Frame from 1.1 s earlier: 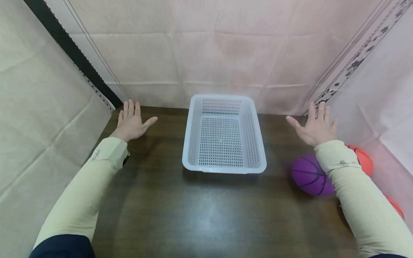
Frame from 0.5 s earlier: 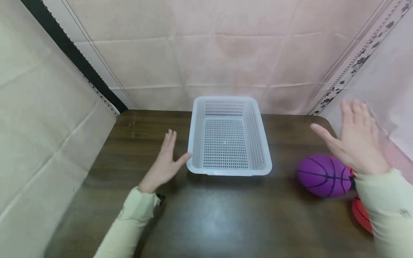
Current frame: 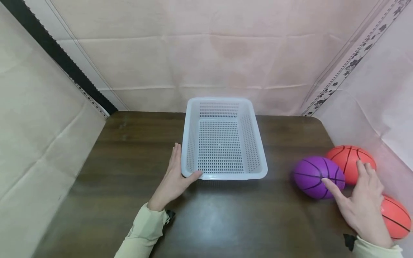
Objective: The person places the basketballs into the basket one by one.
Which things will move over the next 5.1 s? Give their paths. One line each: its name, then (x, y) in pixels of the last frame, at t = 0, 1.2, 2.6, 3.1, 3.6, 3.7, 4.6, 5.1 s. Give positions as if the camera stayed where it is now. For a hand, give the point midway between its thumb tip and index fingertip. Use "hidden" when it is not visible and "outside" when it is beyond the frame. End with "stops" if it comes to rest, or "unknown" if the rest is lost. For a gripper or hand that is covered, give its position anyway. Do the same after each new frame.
purple basketball: (319, 178) (316, 175) (313, 166) (302, 155) (283, 148) (279, 147) (251, 149) (242, 150)
right hand: (341, 171) (322, 172) (319, 166) (308, 157) (289, 148) (285, 148) (256, 151) (244, 150)

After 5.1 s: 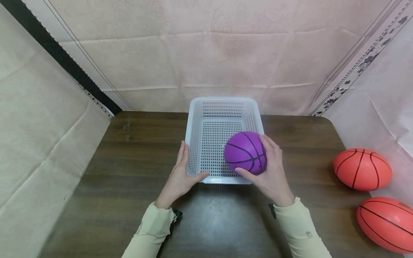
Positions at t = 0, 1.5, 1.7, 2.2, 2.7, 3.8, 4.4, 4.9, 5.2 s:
purple basketball: (245, 153) (237, 158) stops
orange basketball: (388, 225) (388, 225) (388, 225) (388, 225) (388, 225) (387, 222) (386, 222) (377, 221) (366, 213)
right hand: (247, 154) (230, 156) (235, 154) (304, 157) (387, 190) (396, 214) (396, 216) (394, 214) (377, 205)

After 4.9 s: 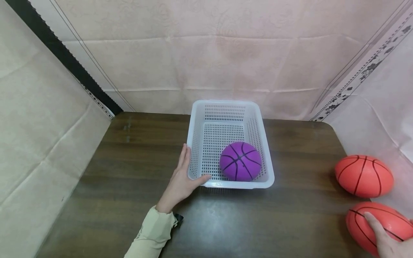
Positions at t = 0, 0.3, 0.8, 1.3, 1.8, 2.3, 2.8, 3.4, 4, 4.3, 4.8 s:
orange basketball: (381, 229) (370, 221) (341, 198) (317, 168) (292, 145) (275, 136) (264, 130) (217, 134) stops
right hand: (396, 221) (379, 212) (347, 187) (318, 156) (291, 133) (270, 126) (266, 125) (296, 129) (372, 150) (378, 164) (373, 168)

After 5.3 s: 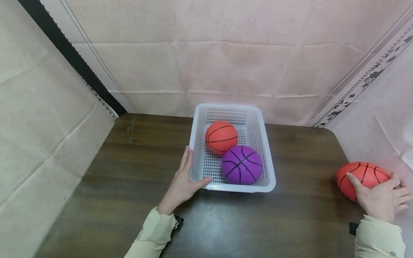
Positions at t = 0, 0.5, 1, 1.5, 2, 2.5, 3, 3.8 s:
orange basketball: (365, 183) (363, 182) (362, 181) (339, 163) (308, 138) (266, 129) (249, 127) hidden
right hand: (373, 175) (368, 174) (365, 172) (343, 156) (312, 133) (269, 126) (251, 125) unknown

